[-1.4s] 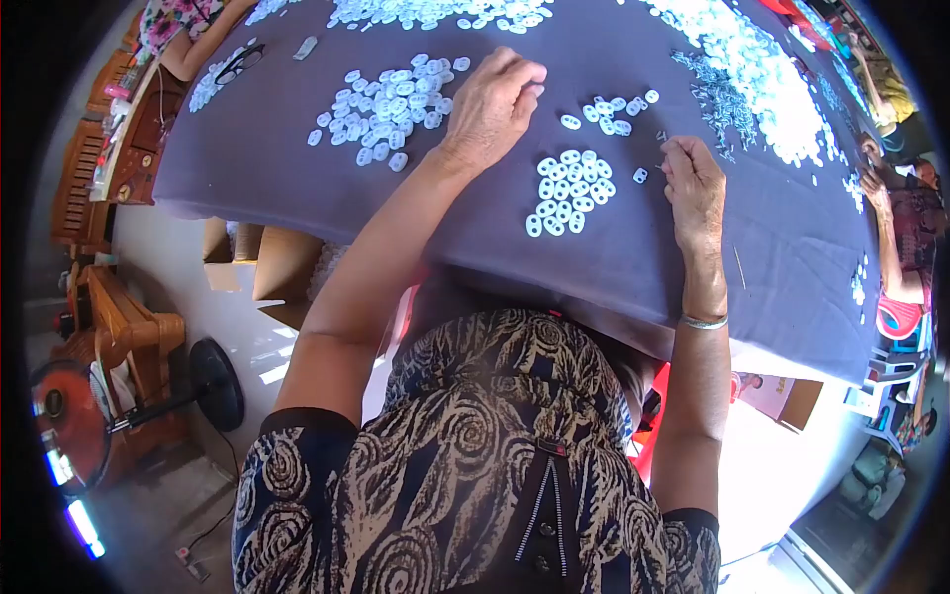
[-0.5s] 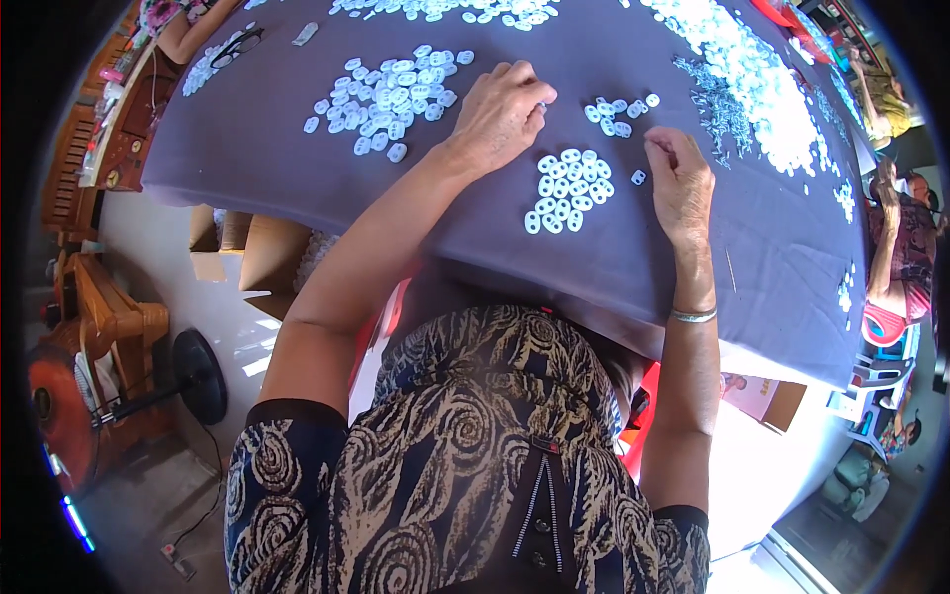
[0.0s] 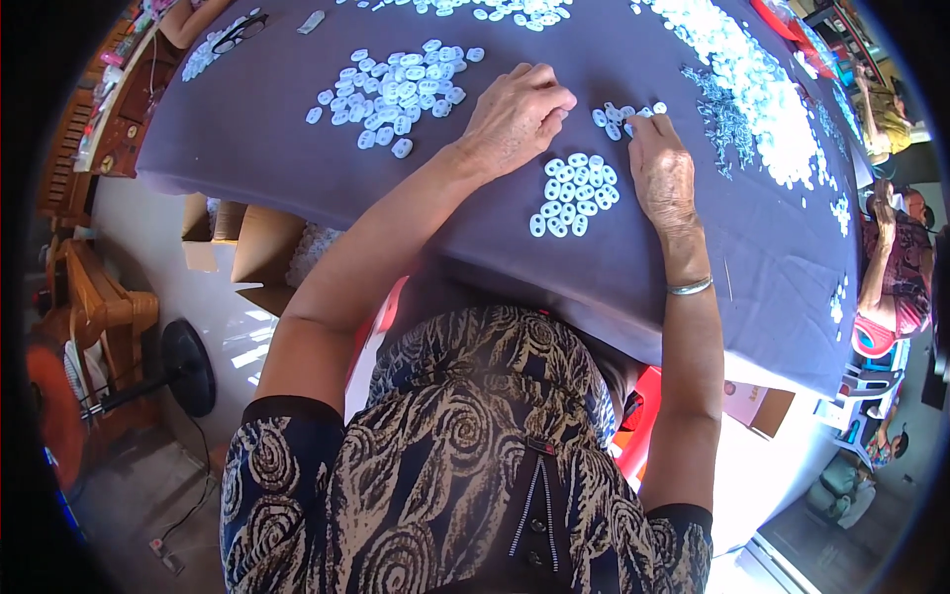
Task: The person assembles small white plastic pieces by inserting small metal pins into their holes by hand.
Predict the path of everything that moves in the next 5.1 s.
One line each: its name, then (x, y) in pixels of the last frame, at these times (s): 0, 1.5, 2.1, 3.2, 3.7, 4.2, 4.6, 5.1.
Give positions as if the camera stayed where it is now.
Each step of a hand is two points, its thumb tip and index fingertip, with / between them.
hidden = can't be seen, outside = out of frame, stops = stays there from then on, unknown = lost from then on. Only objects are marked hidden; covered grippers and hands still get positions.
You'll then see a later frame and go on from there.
white oval plastic base: (564, 113) (637, 126) (639, 131) hidden (618, 135) (636, 144) stops
small white two-hole plastic insert: (642, 181) (642, 181) (642, 181) (642, 181) (638, 179) (649, 142) (639, 138) (639, 141)
small white two-hole plastic insert: (631, 129) (635, 155) stops
left hand: (558, 112)/(564, 106) (636, 130)/(641, 120) (632, 130)/(640, 120) (581, 107)/(585, 104) (612, 126)/(619, 123) (635, 140)/(642, 127) (634, 129)/(638, 122) (636, 140)/(640, 121)
right hand: (638, 137)/(632, 122) (648, 138)/(648, 130) (646, 139)/(647, 136) (655, 141)/(658, 140) (641, 175)/(652, 173) (654, 140)/(653, 136) (645, 141)/(647, 132) (650, 142)/(648, 147)

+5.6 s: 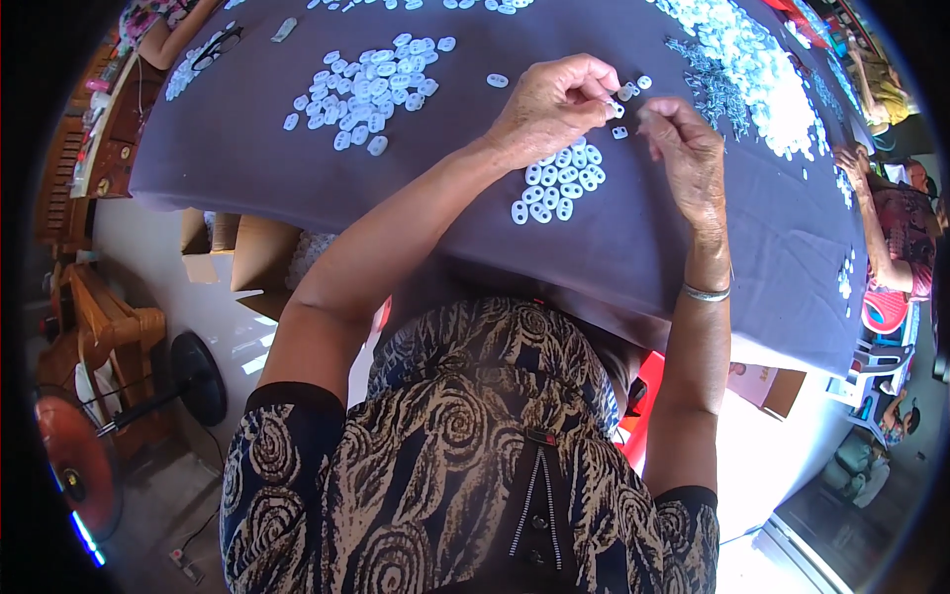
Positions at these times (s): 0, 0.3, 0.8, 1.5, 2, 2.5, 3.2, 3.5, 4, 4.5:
white oval plastic base: (616, 110) (601, 96) (611, 110) (619, 130) (620, 130) (621, 132) (622, 130) (622, 129) (618, 119) (616, 114)
small white two-hole plastic insert: (616, 110) (601, 96) (611, 110) (618, 129) (620, 130) (620, 132) (622, 130) (622, 129) (618, 119) (616, 115)
small bent metal pin: hidden (638, 131) (636, 132) (626, 117) (619, 122) (619, 125) (621, 123) (623, 126) hidden hidden
left hand: (612, 113)/(616, 95) (598, 95)/(603, 80) (604, 107)/(609, 88) (612, 123)/(621, 99) (610, 126)/(623, 101) (614, 128)/(622, 101) (614, 128)/(618, 94) (614, 124)/(616, 88) (610, 119)/(611, 84) (610, 113)/(616, 86)
right hand: (647, 116)/(641, 115) (683, 118)/(682, 113) (646, 133)/(648, 125) (640, 115)/(632, 111) (629, 118)/(623, 117) (631, 118)/(624, 120) (630, 118)/(631, 121) (636, 114)/(630, 118) (629, 123)/(621, 126) (629, 118)/(620, 121)

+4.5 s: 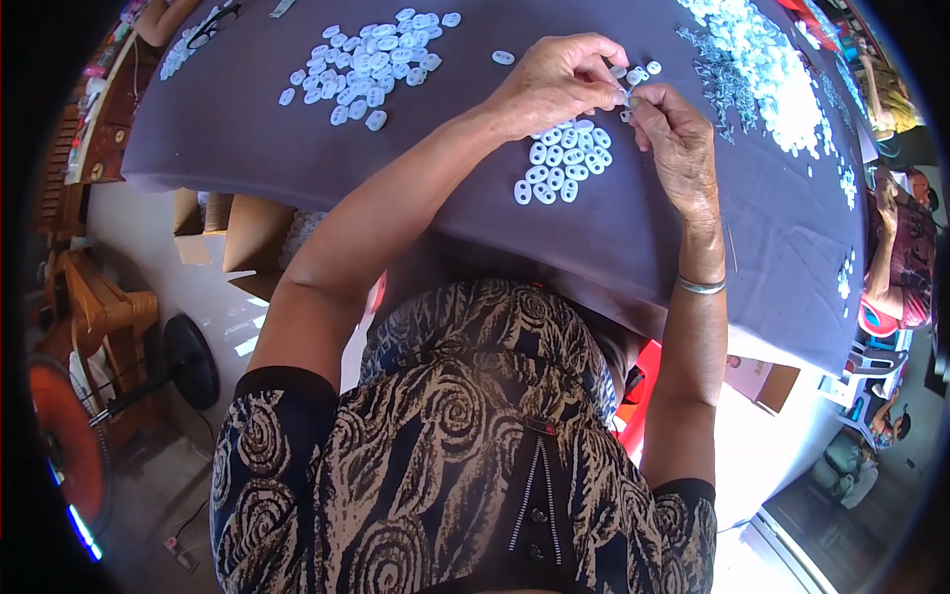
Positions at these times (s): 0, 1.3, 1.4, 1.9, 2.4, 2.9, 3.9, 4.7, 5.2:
white oval plastic base: (625, 98) (604, 53) (607, 54) (606, 55) (606, 57) (606, 60) (633, 122) stops
small white two-hole plastic insert: (625, 98) (604, 53) (607, 54) (606, 55) (606, 57) (606, 60) (633, 122) stops
white oval two-hole plastic cover: hidden hidden hidden (581, 123) (604, 126) (620, 135) (647, 104) stops
left hand: (619, 97)/(626, 70) (600, 49)/(595, 26) stops
right hand: (638, 102)/(628, 105) (595, 120)/(599, 106) (587, 124)/(591, 113) (585, 123)/(594, 116) (613, 122)/(623, 119) (628, 135)/(624, 121) (656, 103)/(647, 94) stops

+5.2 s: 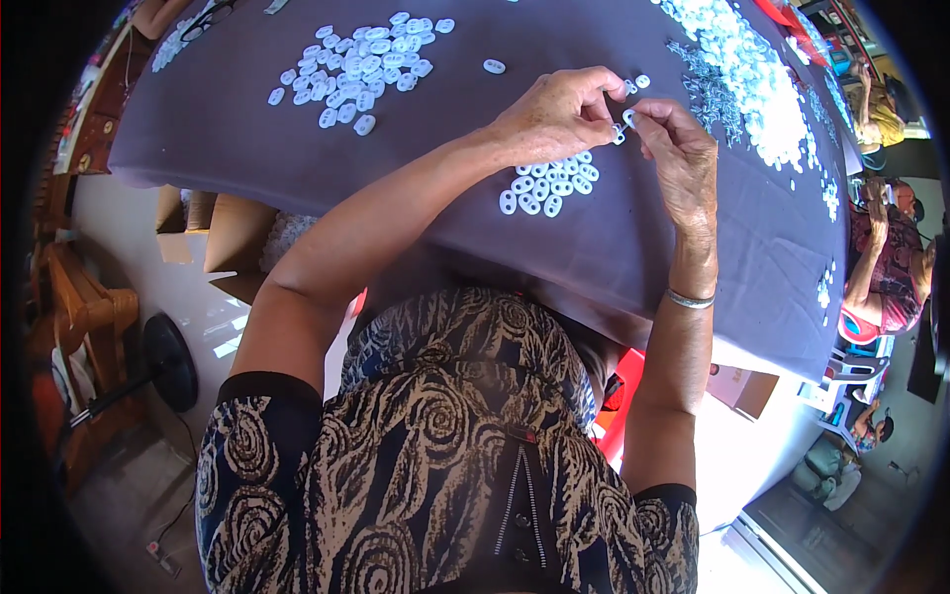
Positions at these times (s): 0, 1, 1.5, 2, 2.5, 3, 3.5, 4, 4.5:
white oval two-hole plastic cover: (629, 119) (615, 119) (621, 115) (622, 121) (614, 132) (614, 129) hidden hidden hidden
left hand: (611, 134)/(618, 102) (603, 126)/(612, 94) (605, 120)/(616, 97) (615, 112)/(621, 94) (613, 125)/(623, 102) (616, 112)/(638, 112) (624, 93)/(639, 114) (614, 90)/(631, 107) (641, 116)/(637, 101)
right hand: (639, 120)/(632, 111) (622, 122)/(619, 115) (612, 129)/(620, 107) (613, 127)/(623, 104) (591, 135)/(612, 121) (589, 127)/(603, 126) (579, 125)/(566, 123) (569, 129)/(560, 126) (609, 115)/(611, 109)

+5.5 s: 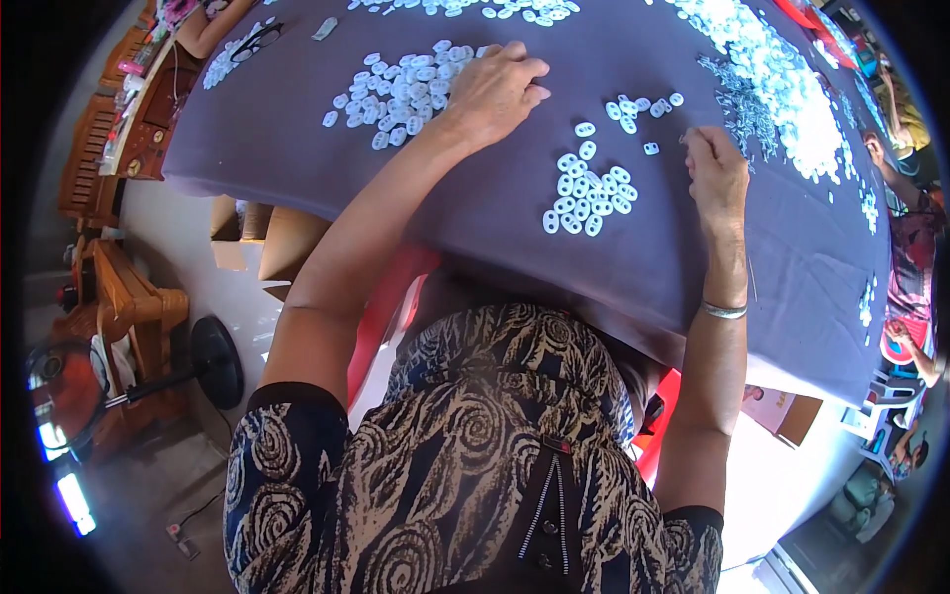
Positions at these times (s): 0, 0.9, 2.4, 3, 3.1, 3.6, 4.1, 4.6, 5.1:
white oval plastic base: (585, 129) (636, 137) (633, 134) (638, 136) (636, 136) (632, 136) (626, 130) stops
small white two-hole plastic insert: (652, 148) (652, 148) (652, 148) (652, 148) (652, 148) (652, 148) (652, 148) (652, 148) (640, 170)
left hand: (540, 86)/(537, 71) (642, 140)/(643, 137) (634, 133)/(639, 133) (632, 134)/(642, 123) (630, 134)/(642, 122) (630, 139)/(637, 123) (623, 133)/(631, 119) (619, 122)/(627, 110) (625, 130)/(628, 121)
right hand: (689, 133)/(686, 138) (654, 147)/(660, 138) (657, 148)/(654, 140) (650, 141)/(643, 135) (647, 141)/(641, 136) (650, 138)/(645, 137) (731, 129)/(724, 127) (662, 148)/(665, 143) (641, 166)/(649, 159)

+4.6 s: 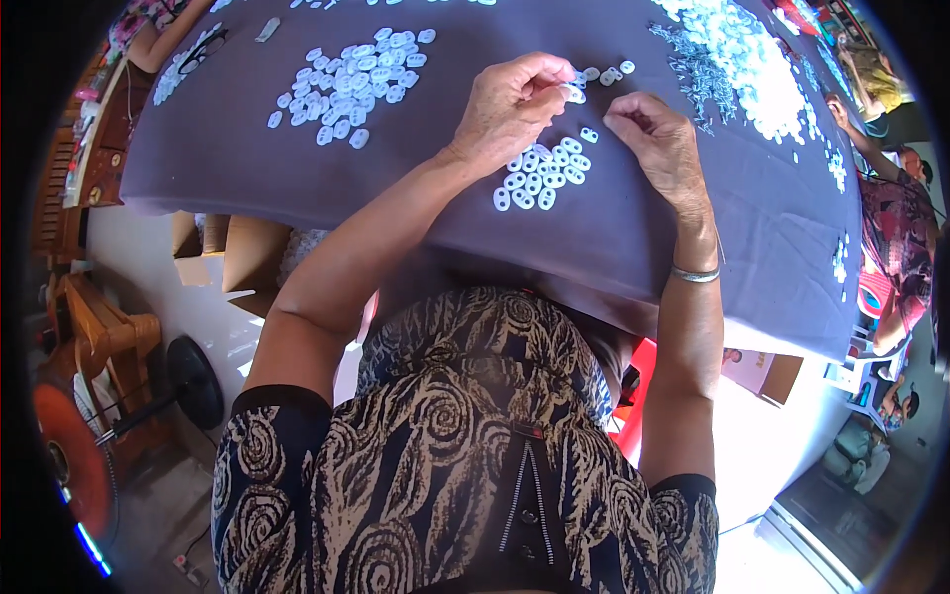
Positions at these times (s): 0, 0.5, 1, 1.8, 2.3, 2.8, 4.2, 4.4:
white oval plastic base: (573, 94) (575, 100) (585, 126) (584, 119) (584, 112) (582, 106) (593, 118) (601, 128)
small white two-hole plastic insert: (589, 135) (587, 136) (601, 109) (600, 110) (587, 108) (583, 105) (593, 117) (599, 128)
left hand: (567, 93)/(575, 81) (573, 102)/(576, 92) (572, 118)/(587, 111) (575, 117)/(588, 106) (579, 112)/(588, 90) (577, 106)/(585, 85) (583, 112)/(589, 96) (593, 125)/(599, 104)
right hand: (615, 117)/(617, 112) (594, 136)/(601, 129) (612, 110)/(610, 108) (611, 111)/(605, 106) (598, 115)/(598, 94) (674, 109)/(670, 101) (644, 111)/(645, 100) (621, 109)/(622, 99)

